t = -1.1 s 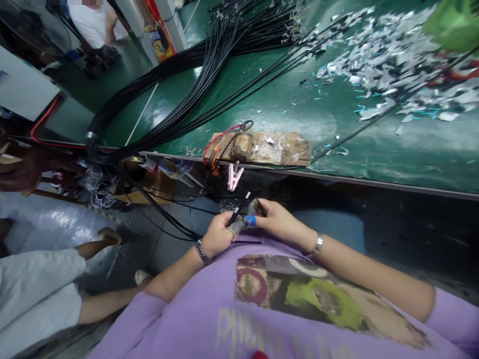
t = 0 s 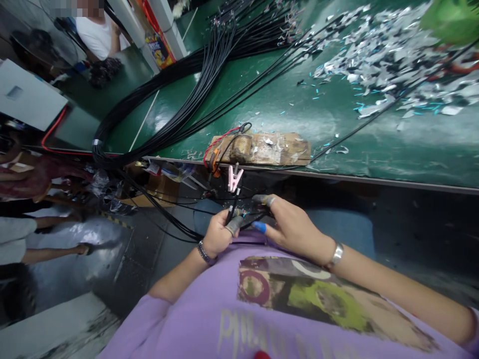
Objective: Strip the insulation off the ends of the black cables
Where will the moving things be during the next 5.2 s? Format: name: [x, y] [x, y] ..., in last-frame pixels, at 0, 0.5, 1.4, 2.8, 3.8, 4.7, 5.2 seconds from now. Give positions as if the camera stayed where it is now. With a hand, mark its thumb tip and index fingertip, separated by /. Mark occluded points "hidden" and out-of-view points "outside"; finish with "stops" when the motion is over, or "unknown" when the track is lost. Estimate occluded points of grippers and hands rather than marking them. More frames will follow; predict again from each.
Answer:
left hand: [246, 216]/[241, 226] [246, 215]/[238, 223] [244, 216]/[238, 221] [247, 223]/[241, 227] [251, 226]/[240, 228] [249, 224]/[243, 224] [244, 217]/[240, 222]
right hand: [259, 218]/[255, 209] [261, 219]/[257, 224] [260, 220]/[259, 221] [252, 222]/[256, 223] [250, 216]/[250, 212] [251, 209]/[251, 208] [251, 210]/[251, 211]

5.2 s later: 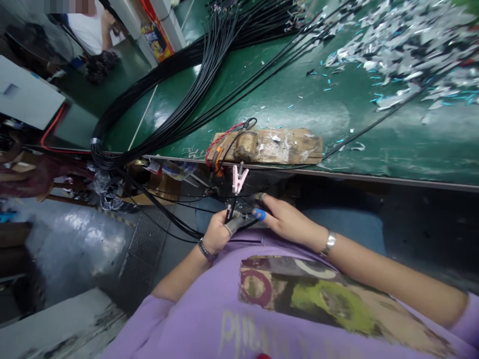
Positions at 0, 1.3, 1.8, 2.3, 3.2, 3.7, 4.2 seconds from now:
small black snips: [256, 207] [251, 219] [251, 219] [249, 215] [257, 202] [259, 208] [264, 204]
left hand: [248, 219]/[244, 222] [246, 218]/[242, 219] [247, 219]/[243, 220] [239, 212]/[234, 216] [248, 221]/[242, 222] [249, 220]/[242, 222] [251, 217]/[243, 222]
right hand: [255, 210]/[255, 211] [264, 221]/[258, 223] [264, 222]/[258, 223] [267, 222]/[262, 224] [248, 213]/[255, 212] [255, 217]/[253, 216] [253, 216]/[256, 213]

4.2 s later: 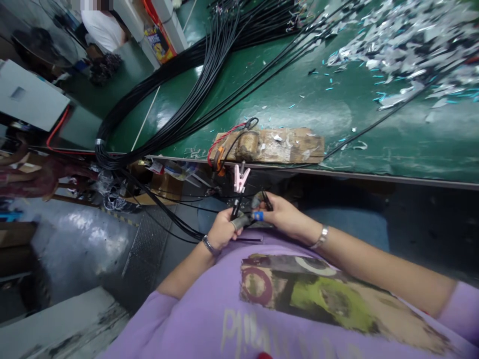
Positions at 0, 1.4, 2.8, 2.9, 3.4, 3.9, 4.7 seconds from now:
bunch of black cables: [235, 212] [231, 214] [229, 212] [229, 212] [230, 214] [223, 212] [235, 216]
small black snips: [266, 203] [264, 205] [252, 211] [252, 212] [251, 214] [253, 213] [263, 210]
left hand: [253, 216]/[245, 221] [249, 218]/[239, 224] [246, 216]/[240, 219] [246, 216]/[240, 219] [248, 219]/[242, 218] [239, 212]/[236, 219] [251, 220]/[246, 224]
right hand: [255, 215]/[258, 212] [252, 206]/[255, 213] [264, 216]/[259, 220] [263, 216]/[259, 220] [262, 217]/[261, 223] [265, 215]/[265, 223] [258, 213]/[255, 214]

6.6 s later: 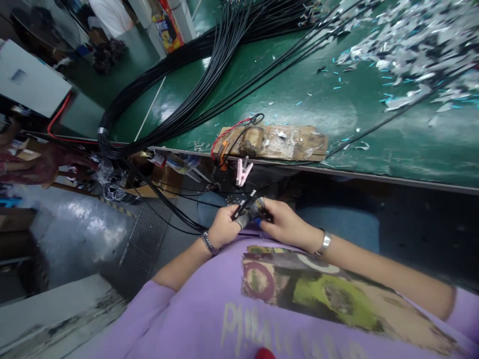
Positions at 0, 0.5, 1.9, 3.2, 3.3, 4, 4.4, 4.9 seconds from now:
small black snips: [266, 213] [267, 212] [275, 206] [263, 199] [264, 199] [264, 203] stops
left hand: [256, 217]/[247, 221] [259, 217]/[248, 220] [259, 222]/[246, 223] [253, 221]/[244, 224] [254, 221]/[244, 224] [251, 220]/[243, 224] [249, 208]/[240, 214] [253, 212]/[241, 216]
right hand: [262, 219]/[257, 217] [265, 218]/[258, 215] [266, 210]/[269, 206] [249, 214]/[255, 206] [250, 214]/[256, 207] [251, 213]/[252, 208] [254, 209]/[260, 207] [250, 211]/[259, 209]

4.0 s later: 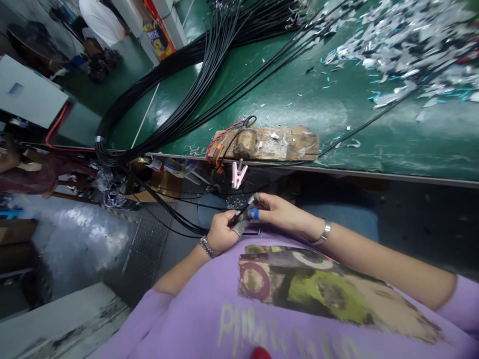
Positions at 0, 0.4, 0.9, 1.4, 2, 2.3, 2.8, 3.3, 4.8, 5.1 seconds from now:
bunch of black cables: [235, 218] [229, 210] [231, 212] [232, 212] [234, 213] [235, 213] [236, 214] [226, 208] [228, 220] [231, 221]
left hand: [250, 222]/[242, 226] [246, 210]/[239, 216] [251, 213]/[239, 218] [251, 214]/[240, 219] [253, 217]/[241, 223] [254, 216]/[241, 223] [254, 219]/[243, 222] [242, 210]/[234, 211] [252, 227]/[238, 227] [252, 228]/[241, 228]
right hand: [249, 215]/[250, 209] [251, 211]/[257, 208] [247, 213]/[257, 211] [250, 213]/[251, 203] [252, 205]/[255, 201] [251, 211]/[251, 206] [250, 213]/[251, 209] [247, 213]/[246, 201] [251, 209]/[254, 205] [250, 217]/[251, 210]

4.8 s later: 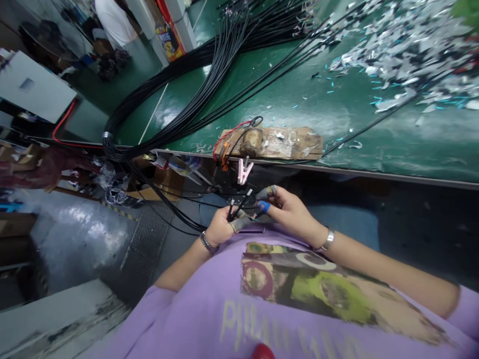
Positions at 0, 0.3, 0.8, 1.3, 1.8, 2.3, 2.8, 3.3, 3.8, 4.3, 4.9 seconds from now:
bunch of black cables: [232, 215] [235, 217] [237, 218] [238, 218] [239, 215] [234, 213] [232, 213] [219, 212] [222, 216] [228, 213] [224, 210]
small black snips: [273, 201] [269, 205] [268, 207] [265, 208] [263, 208] [269, 203] [265, 208] [250, 213] [250, 221] [253, 213] [264, 199]
left hand: [256, 222]/[242, 223] [256, 223]/[244, 224] [250, 221]/[243, 224] [256, 226]/[246, 226] [257, 225]/[247, 223] [250, 221]/[239, 222] [249, 217]/[237, 218] [228, 220]/[230, 222] [235, 231]/[239, 229] [242, 230]/[243, 227] [251, 219]/[238, 216]
right hand: [256, 205]/[258, 201] [254, 213]/[255, 206] [257, 213]/[254, 208] [252, 214]/[252, 206] [251, 219]/[253, 212] [253, 207]/[257, 208] [249, 213]/[257, 217] [245, 220]/[232, 214] [251, 228]/[237, 228] [244, 230]/[241, 218] [248, 209]/[250, 209]

